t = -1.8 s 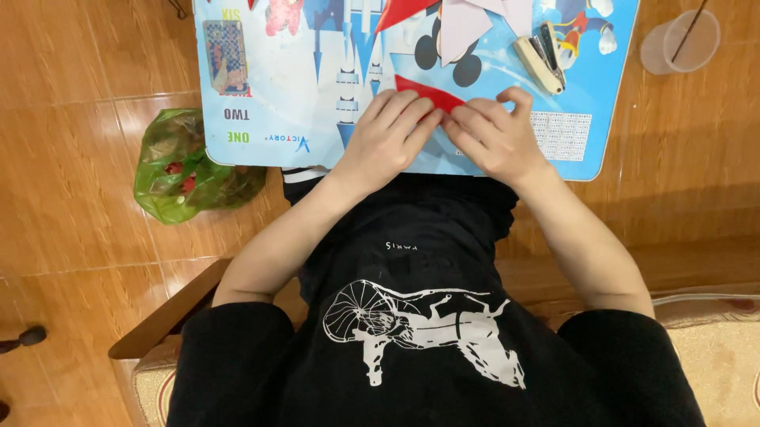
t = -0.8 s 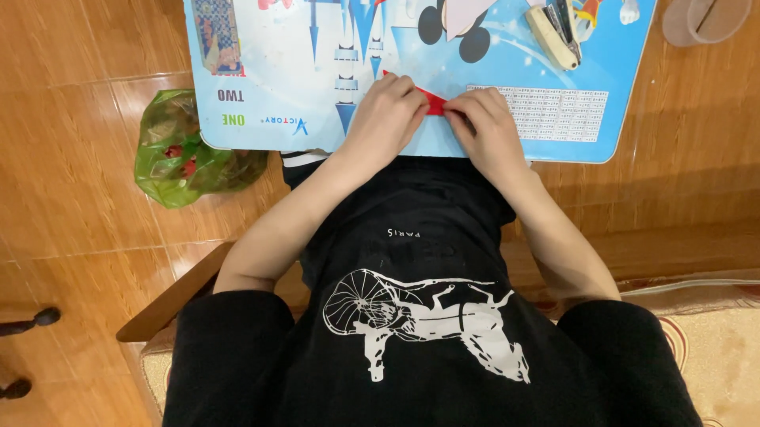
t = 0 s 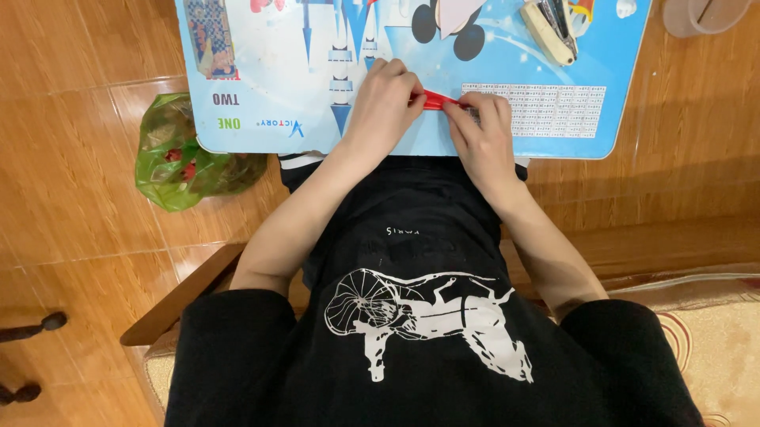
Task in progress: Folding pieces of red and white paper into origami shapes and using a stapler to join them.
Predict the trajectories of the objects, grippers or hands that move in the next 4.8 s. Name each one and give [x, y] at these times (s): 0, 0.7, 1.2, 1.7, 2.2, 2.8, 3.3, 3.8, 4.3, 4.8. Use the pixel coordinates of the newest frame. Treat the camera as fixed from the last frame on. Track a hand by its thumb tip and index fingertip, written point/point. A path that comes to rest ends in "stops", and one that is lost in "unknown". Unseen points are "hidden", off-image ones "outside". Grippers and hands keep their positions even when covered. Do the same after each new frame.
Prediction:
red folded origami paper: [432, 101] [432, 100] [433, 100] [433, 99] [432, 100] [433, 101] [410, 95] stops
left hand: [419, 98]/[416, 94] [418, 95]/[415, 93] [419, 96]/[415, 94] [421, 95]/[415, 92] [420, 95]/[413, 93] [422, 100]/[422, 89] [421, 134]/[425, 98] [408, 142]/[413, 109] [399, 125]/[399, 99] [408, 133]/[410, 93]
right hand: [452, 120]/[447, 102] [459, 124]/[448, 99] [462, 128]/[455, 100] [467, 121]/[466, 104] [473, 123]/[472, 106] [472, 123]/[471, 108] [468, 125]/[469, 107] [430, 138]/[426, 95] [423, 141]/[422, 99] [422, 141]/[424, 99]

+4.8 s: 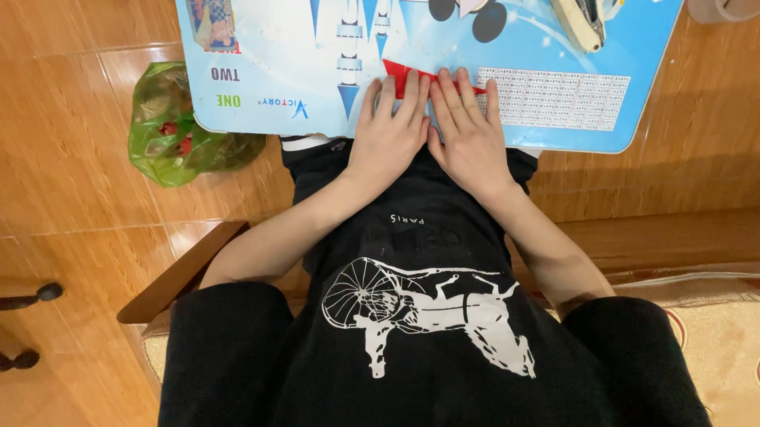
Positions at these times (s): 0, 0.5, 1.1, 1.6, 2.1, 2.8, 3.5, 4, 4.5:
left hand: [419, 119]/[424, 76] [422, 117]/[417, 75] [423, 117]/[418, 76] [429, 124]/[440, 76] [420, 143]/[427, 92] [418, 131]/[431, 77] [412, 131]/[423, 87] [406, 130]/[421, 87] [397, 136]/[407, 95]
right hand: [433, 128]/[437, 83] [478, 121]/[475, 94] [486, 120]/[500, 83] [448, 131]/[458, 86] [451, 134]/[458, 102] [436, 123]/[445, 76] [432, 129]/[440, 86] [435, 134]/[439, 87] [442, 134]/[438, 89]

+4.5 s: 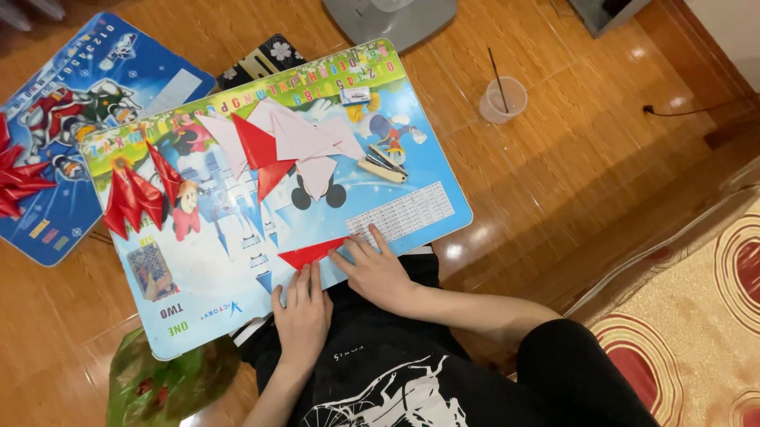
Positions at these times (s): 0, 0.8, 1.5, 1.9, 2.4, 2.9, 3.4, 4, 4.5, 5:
red folded origami paper: [310, 254] [302, 252] [309, 252] [313, 249] [314, 250] [315, 250] [314, 245] [333, 230] [313, 243] [318, 242]
left hand: [322, 294]/[313, 264] [321, 287]/[300, 263] [301, 262]/[286, 251] [311, 258]/[290, 237] [312, 265]/[294, 244] [312, 261]/[286, 231] [312, 264]/[292, 231] [326, 273]/[316, 249] [309, 243]/[295, 220] [302, 243]/[301, 237]
right hand: [355, 276]/[333, 250] [333, 275]/[317, 253] [347, 268]/[327, 243] [347, 268]/[324, 245] [347, 268]/[325, 246] [348, 266]/[326, 246] [343, 269]/[330, 249] [337, 239]/[334, 234] [322, 262]/[324, 247] [329, 241]/[334, 228]

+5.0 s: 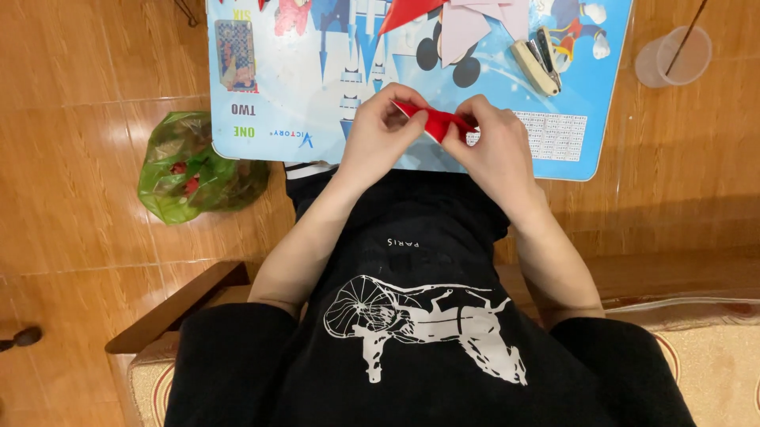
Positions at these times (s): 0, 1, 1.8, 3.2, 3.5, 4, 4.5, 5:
red folded origami paper: [437, 122] [455, 118] [440, 121] [475, 119] [477, 122] [482, 111] [484, 108] [514, 116]
left hand: [421, 114]/[422, 107] [440, 125]/[439, 113] [444, 127]/[442, 108] [446, 145]/[468, 119] [448, 147]/[476, 125] [457, 129]/[466, 106] [461, 136]/[467, 102] [443, 120]/[462, 113]
right hand: [450, 126]/[462, 115] [460, 116]/[473, 80] [450, 130]/[448, 102] [478, 127]/[473, 118] [484, 132]/[480, 124] [476, 130]/[476, 123] [485, 122]/[483, 117] [474, 134]/[488, 123]

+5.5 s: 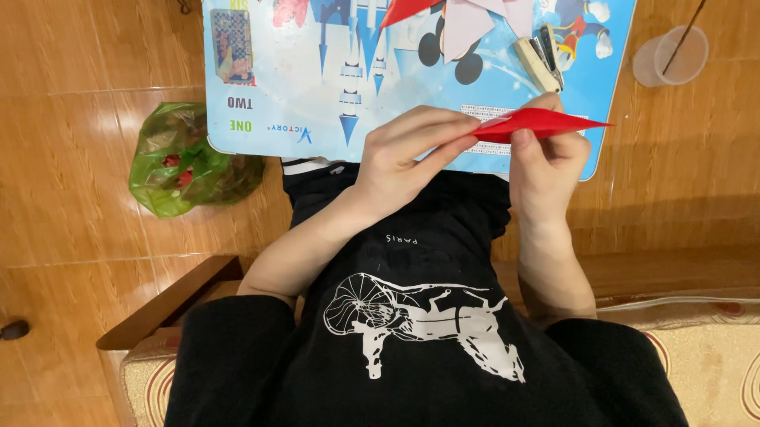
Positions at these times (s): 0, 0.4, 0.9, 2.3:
red folded origami paper: [528, 123] [516, 137] [489, 153] [444, 90]
left hand: [467, 140]/[472, 119] [456, 149]/[468, 127] [443, 151]/[472, 130] [426, 76]/[429, 63]
right hand: [518, 130]/[513, 122] [544, 148]/[501, 141] [485, 138]/[480, 137] [513, 77]/[553, 35]

